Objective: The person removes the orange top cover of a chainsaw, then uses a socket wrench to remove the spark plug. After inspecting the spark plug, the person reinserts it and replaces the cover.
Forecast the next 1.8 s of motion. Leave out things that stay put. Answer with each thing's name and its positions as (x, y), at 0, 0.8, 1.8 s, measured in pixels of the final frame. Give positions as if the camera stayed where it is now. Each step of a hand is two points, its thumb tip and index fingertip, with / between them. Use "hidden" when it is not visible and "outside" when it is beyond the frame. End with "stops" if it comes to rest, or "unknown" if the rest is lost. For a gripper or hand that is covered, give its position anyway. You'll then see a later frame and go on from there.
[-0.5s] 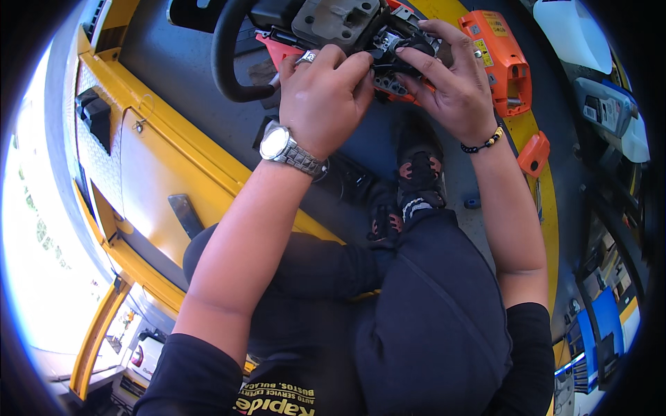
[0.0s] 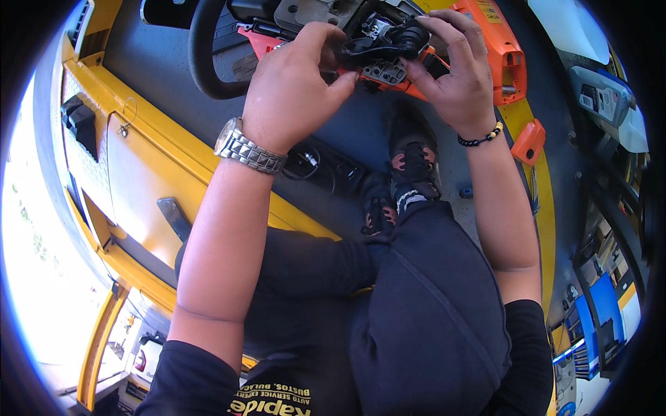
left hand: (352, 73)/(338, 48) (351, 58)/(344, 47) (344, 50)/(326, 31)
right hand: (413, 51)/(421, 15) (401, 61)/(417, 27) (498, 77)/(543, 64)

